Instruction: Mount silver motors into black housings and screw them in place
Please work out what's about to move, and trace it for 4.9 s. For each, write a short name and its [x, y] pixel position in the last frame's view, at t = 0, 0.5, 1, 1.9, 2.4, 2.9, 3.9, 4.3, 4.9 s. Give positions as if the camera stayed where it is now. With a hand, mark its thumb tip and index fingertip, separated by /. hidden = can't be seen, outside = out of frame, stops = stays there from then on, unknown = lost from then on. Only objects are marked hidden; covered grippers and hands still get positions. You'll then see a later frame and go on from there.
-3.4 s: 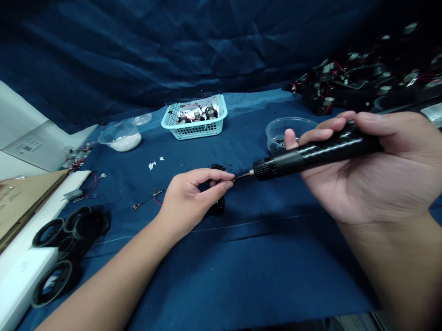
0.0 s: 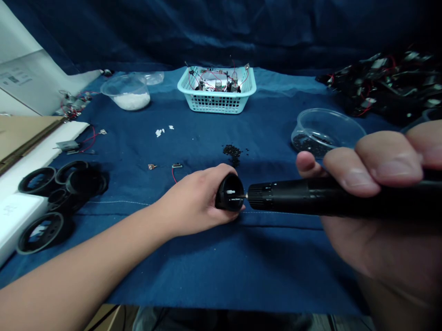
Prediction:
black electric screwdriver: hidden hidden hidden [438, 143] [414, 144] [416, 149] [416, 155] stops
left hand: [236, 207]/[236, 189] [236, 208]/[236, 189] [243, 219]/[231, 178] [219, 160]/[220, 165] [222, 161]/[224, 164] [227, 165]/[234, 163] [249, 183]/[250, 182] [248, 182]/[250, 181] [256, 195]/[253, 163]

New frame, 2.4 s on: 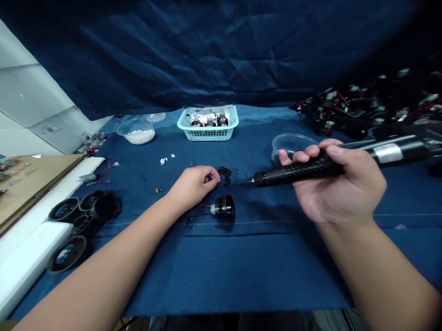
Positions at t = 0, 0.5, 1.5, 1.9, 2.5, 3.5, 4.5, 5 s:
left hand: [217, 181]/[218, 183] [219, 185]/[224, 183] [235, 198]/[234, 196] [234, 197]/[234, 196] [241, 207]/[236, 182] [239, 216]/[232, 193] [240, 218]/[236, 202] [239, 218]/[235, 202]
right hand: [332, 148]/[330, 150] [342, 146]/[341, 148] [361, 142]/[345, 148] stops

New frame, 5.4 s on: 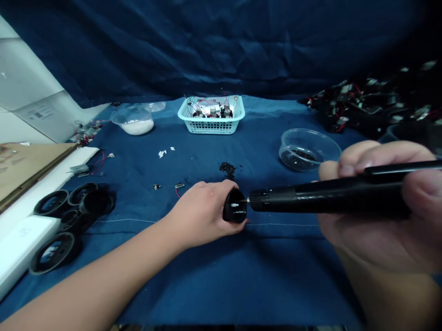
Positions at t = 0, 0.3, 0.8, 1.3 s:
black electric screwdriver: [366, 197] [380, 176] [300, 157] [277, 166]
black housing with silver motor: [234, 206] [227, 196] [195, 183] [208, 177]
left hand: [245, 221]/[237, 203] [242, 214]/[231, 190] [228, 197]/[218, 150] [197, 150]/[233, 171]
right hand: [381, 168]/[370, 172] outside/[411, 161] [322, 150]/[313, 156] [308, 166]/[305, 166]

